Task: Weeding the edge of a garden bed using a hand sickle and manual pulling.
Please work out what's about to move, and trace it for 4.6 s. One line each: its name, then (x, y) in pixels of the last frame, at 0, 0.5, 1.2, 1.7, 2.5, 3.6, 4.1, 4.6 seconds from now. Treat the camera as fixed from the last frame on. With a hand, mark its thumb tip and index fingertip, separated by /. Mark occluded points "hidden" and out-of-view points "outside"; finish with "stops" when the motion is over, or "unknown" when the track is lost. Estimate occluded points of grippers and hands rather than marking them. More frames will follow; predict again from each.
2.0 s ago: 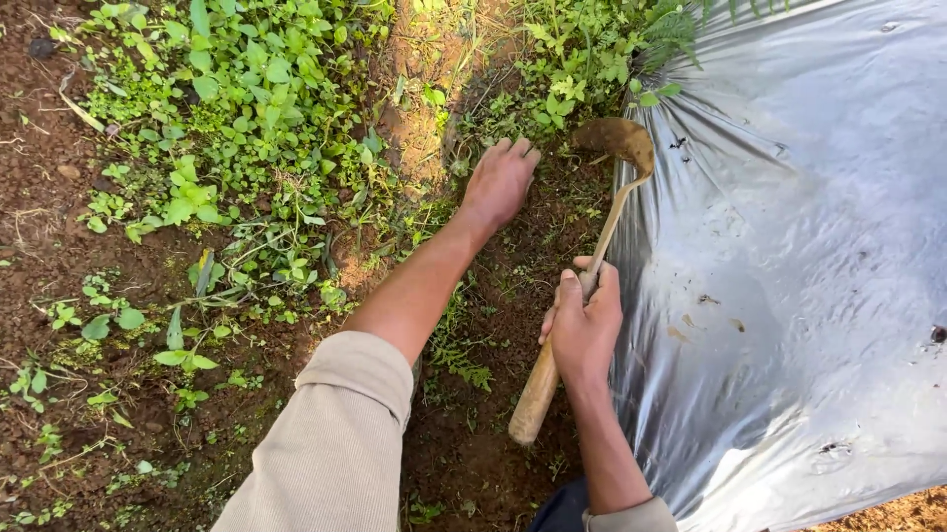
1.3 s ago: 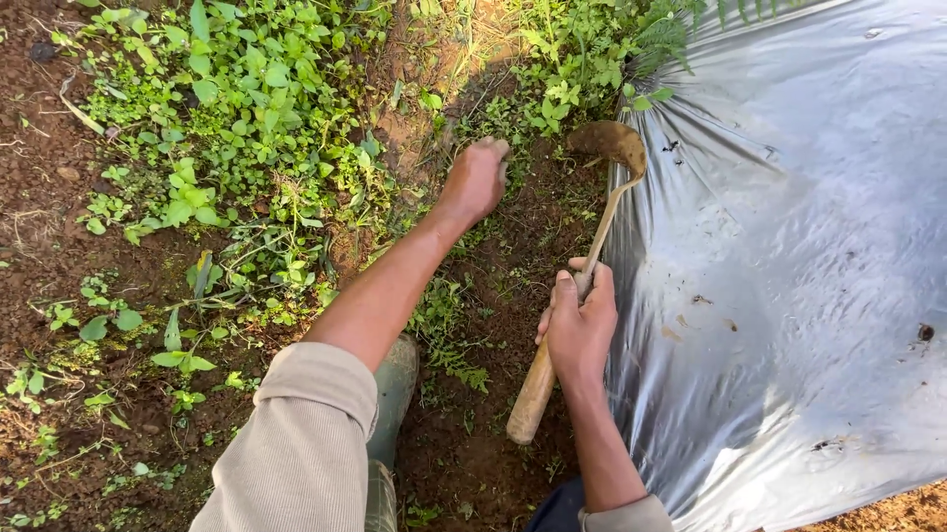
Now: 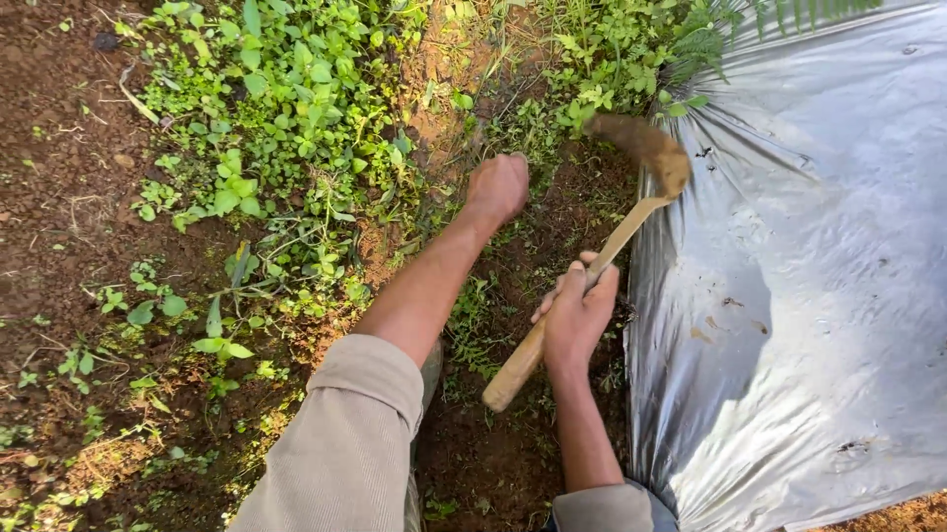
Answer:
hand sickle with wooden handle: (608, 254) (600, 267) (477, 340) (569, 305) (559, 311) (534, 260) (499, 259) (553, 245)
bunch of small green weeds: (524, 136) (515, 152) (475, 249) (460, 276) stops
left hand: (516, 181)/(514, 182) (484, 212)/(480, 223) (463, 256)/(462, 219) (494, 254)/(477, 230) (522, 184)/(517, 183) (501, 164)/(494, 161) (514, 153)/(522, 109) (550, 157)/(555, 110)
right hand: (581, 267)/(580, 255) (571, 279)/(571, 266) (464, 352)/(453, 353) (549, 312)/(542, 307) (533, 326)/(533, 318) (512, 262)/(508, 261) (477, 264)/(469, 263) (525, 251)/(523, 246)

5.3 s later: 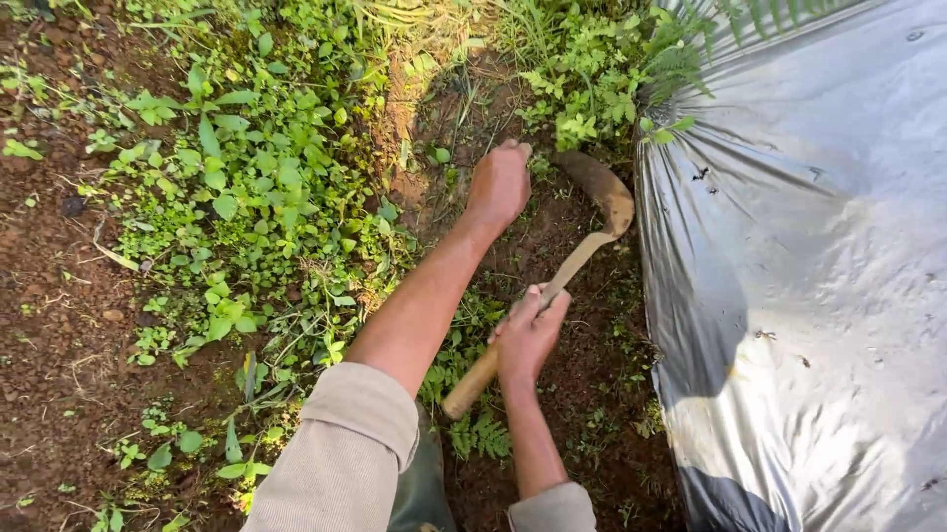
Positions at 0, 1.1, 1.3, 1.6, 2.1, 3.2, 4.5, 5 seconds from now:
hand sickle with wooden handle: (561, 279) (583, 303) (584, 308) (588, 309) (577, 306) (563, 306) (531, 272) (527, 269)
left hand: (519, 178)/(527, 158) (550, 204)/(546, 156) (552, 206)/(551, 178) (551, 184)/(548, 176) (527, 179)/(528, 171) (507, 199)/(533, 176) (490, 199)/(482, 178) (491, 213)/(491, 167)
right hand: (537, 292)/(531, 290) (557, 315)/(555, 311) (556, 321)/(555, 315) (563, 318)/(562, 312) (554, 320)/(550, 317) (539, 322)/(538, 319) (513, 284)/(507, 288) (511, 286)/(504, 289)

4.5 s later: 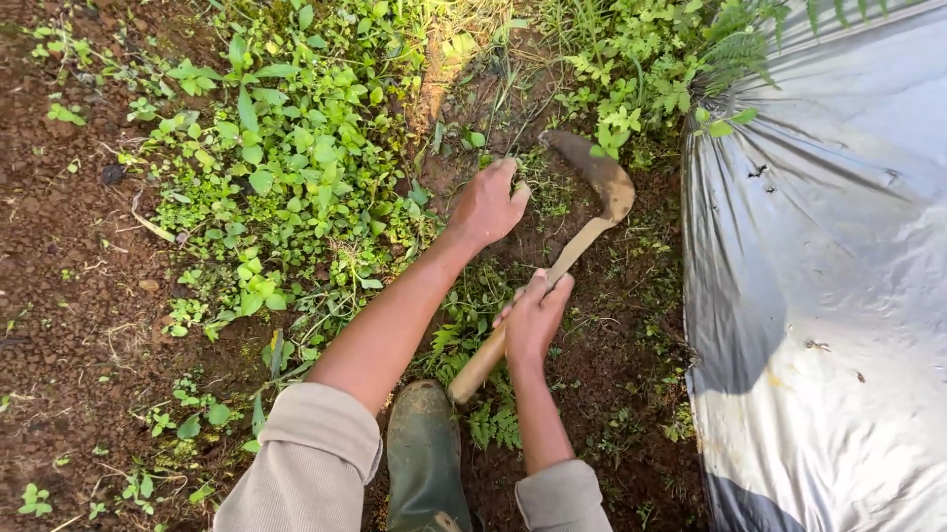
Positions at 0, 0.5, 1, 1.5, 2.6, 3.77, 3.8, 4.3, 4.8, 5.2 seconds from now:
hand sickle with wooden handle: (562, 265) (558, 261) (567, 274) (565, 278) (563, 306) (670, 307) (672, 301) (669, 291) stops
left hand: (522, 188)/(515, 166) (522, 202)/(525, 154) (505, 174)/(518, 164) (502, 180)/(512, 157) (503, 241)/(505, 210) (515, 259)/(495, 235) (522, 256)/(500, 231) (569, 223)/(537, 192) (542, 211)/(538, 205) (562, 214)/(551, 220)
right hand: (543, 276)/(536, 280) (540, 278)/(532, 280) (547, 286)/(543, 287) (544, 292)/(537, 293) (552, 321)/(545, 324) (651, 327)/(647, 321) (653, 323)/(651, 317) (654, 311)/(650, 302) (657, 302)/(657, 292) (659, 310)/(660, 295)

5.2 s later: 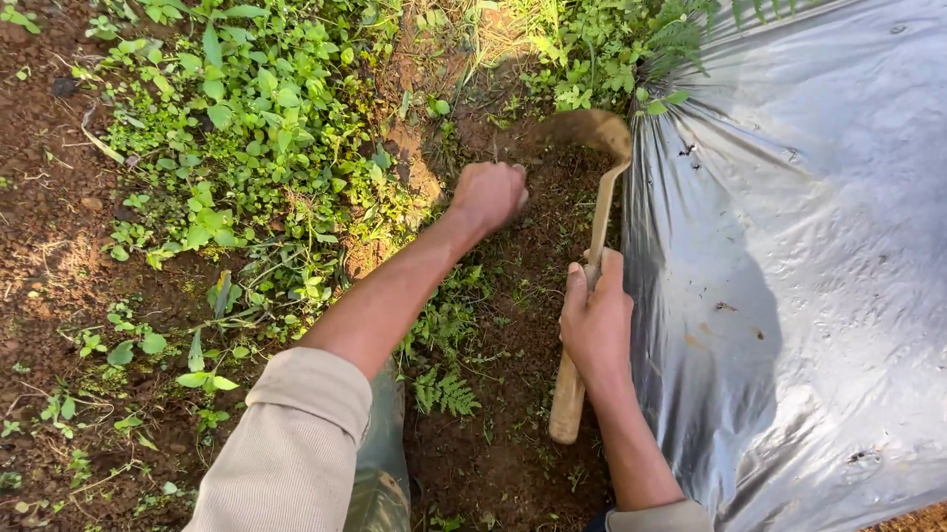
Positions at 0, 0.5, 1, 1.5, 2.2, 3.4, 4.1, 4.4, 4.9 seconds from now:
hand sickle with wooden handle: (595, 251) (608, 246) (620, 236) (616, 236) (605, 237) (528, 266) (560, 241) (551, 250) (530, 258)
left hand: (515, 191)/(504, 196) (525, 185)/(519, 191) (526, 197)/(519, 208) (482, 247)/(472, 251) (478, 163)/(485, 139) (448, 188)/(444, 173) (446, 203)/(446, 187) (446, 214)/(446, 198) (459, 259)/(456, 236)
right hand: (585, 268)/(588, 258) (592, 266)/(598, 256) (607, 255)/(613, 239) (604, 257)/(605, 245) (587, 256)/(589, 245) (514, 288)/(510, 289) (542, 259)/(538, 260) (536, 267)/(531, 271) (518, 270)/(516, 273)

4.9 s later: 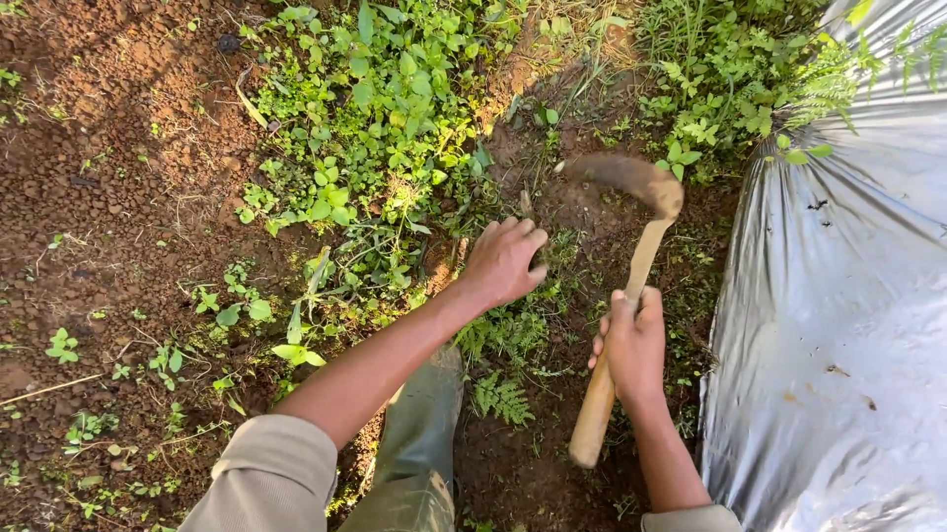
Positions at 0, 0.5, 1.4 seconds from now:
hand sickle with wooden handle: (635, 284) (634, 273) (605, 245)
left hand: (543, 269)/(541, 245) (578, 162)/(547, 144) (533, 173)/(526, 188)
right hand: (622, 294)/(614, 295) (619, 291)/(613, 289) (595, 257)/(594, 260)

